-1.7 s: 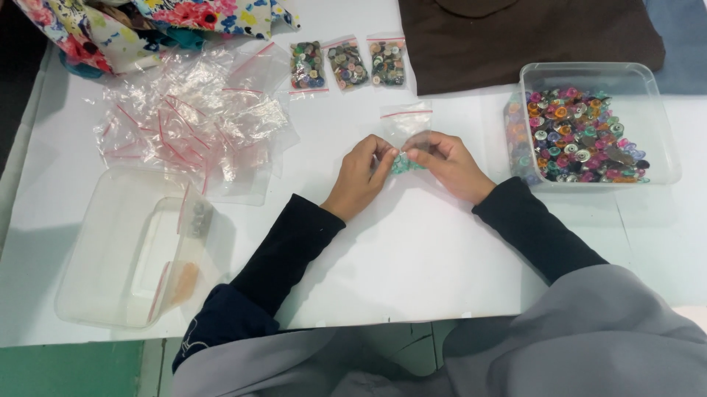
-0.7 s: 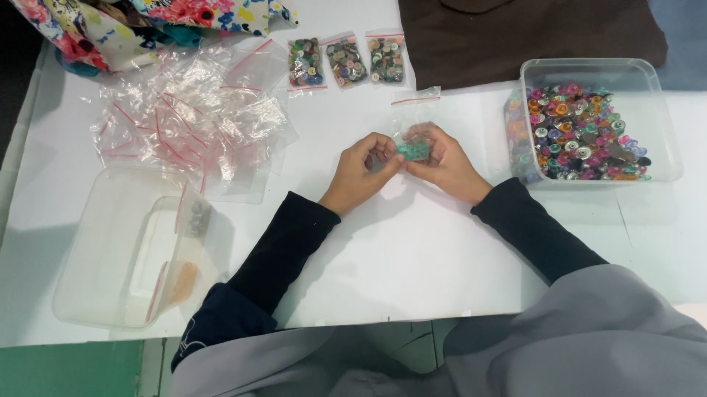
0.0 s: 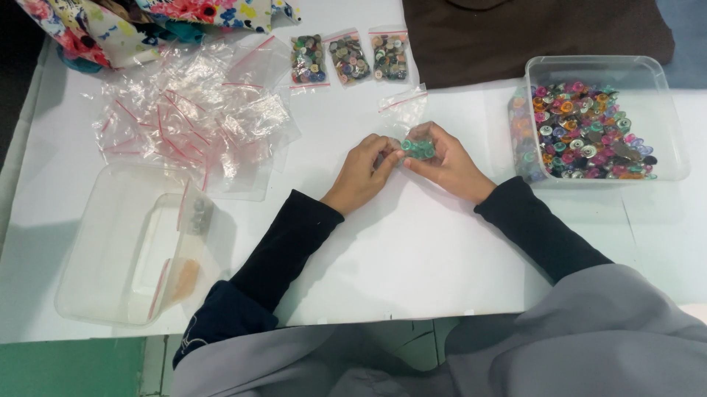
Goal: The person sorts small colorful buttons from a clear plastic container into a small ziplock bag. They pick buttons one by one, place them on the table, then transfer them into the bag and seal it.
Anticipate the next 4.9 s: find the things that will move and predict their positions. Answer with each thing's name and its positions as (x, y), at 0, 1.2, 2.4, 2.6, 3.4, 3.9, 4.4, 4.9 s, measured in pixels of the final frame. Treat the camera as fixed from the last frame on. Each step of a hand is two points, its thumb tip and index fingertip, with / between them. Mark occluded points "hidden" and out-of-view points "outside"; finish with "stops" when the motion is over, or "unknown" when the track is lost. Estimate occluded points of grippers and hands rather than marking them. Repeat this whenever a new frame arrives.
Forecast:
small ziplock bag of teal buttons: (411, 124) (402, 134) (400, 135) (401, 140) (404, 136) (405, 133) (406, 136) (413, 166)
left hand: (401, 151)/(399, 156) (401, 148)/(390, 153) (409, 160)/(396, 156) (408, 161)/(399, 149) (416, 164)/(405, 151) (408, 154)/(404, 151) (406, 155)/(405, 147) (412, 178)/(405, 173)
right hand: (408, 162)/(410, 139) (407, 150)/(401, 147) (414, 142)/(407, 142) (412, 145)/(405, 140) (414, 147)/(409, 137) (416, 145)/(411, 133) (412, 152)/(408, 130) (410, 150)/(407, 146)

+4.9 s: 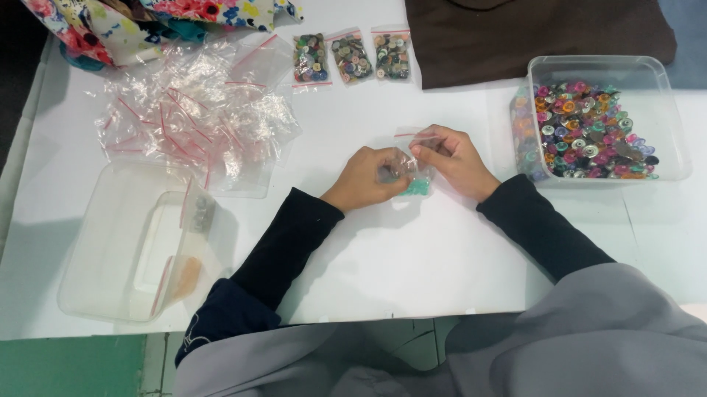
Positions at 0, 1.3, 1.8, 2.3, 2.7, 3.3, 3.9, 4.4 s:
small ziplock bag of teal buttons: (414, 167) (406, 173) (408, 172) (408, 172) (409, 173) (407, 180) stops
left hand: (413, 178)/(406, 173) (394, 138)/(388, 156) (395, 138)/(393, 154) (394, 137)/(392, 154) (396, 138)/(391, 157) (405, 147)/(399, 154) (410, 149)/(405, 152) (406, 147)/(405, 152)
right hand: (412, 150)/(408, 146) (425, 137)/(419, 158) (423, 135)/(418, 159) (419, 137)/(416, 164) (419, 137)/(420, 165) (417, 146)/(408, 158) stops

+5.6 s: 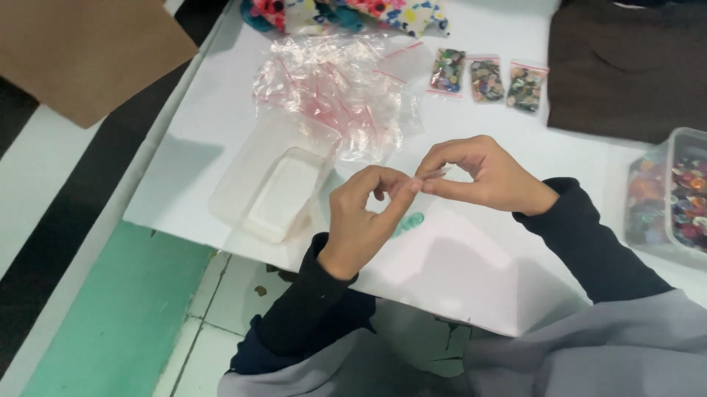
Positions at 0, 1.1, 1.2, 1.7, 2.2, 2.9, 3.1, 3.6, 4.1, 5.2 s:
small ziplock bag of teal buttons: (415, 203) (286, 163) (289, 160) (307, 146) (307, 143) (312, 136) (290, 122) (279, 178) hidden (290, 193)
small ziplock bag of gray buttons: (311, 168) (311, 168) (311, 168) (311, 168) (307, 167) (293, 177) (286, 181) (286, 181) hidden hidden
left hand: (420, 185)/(408, 188) (251, 158)/(256, 148) (279, 171)/(273, 163) (298, 180)/(306, 178) (305, 175)/(299, 165) (325, 154)/(317, 125) (276, 132)/(291, 125) (233, 156)/(258, 149) (276, 182)/(284, 190) (296, 188)/(293, 185)
right hand: (419, 188)/(409, 183) (289, 141)/(287, 148) (295, 137)/(293, 143) (318, 119)/(309, 125) (320, 115)/(310, 120) (318, 96)/(309, 102) (313, 79)/(303, 83) (289, 158)/(283, 158) (313, 174)/(304, 173) (317, 187)/(305, 178)

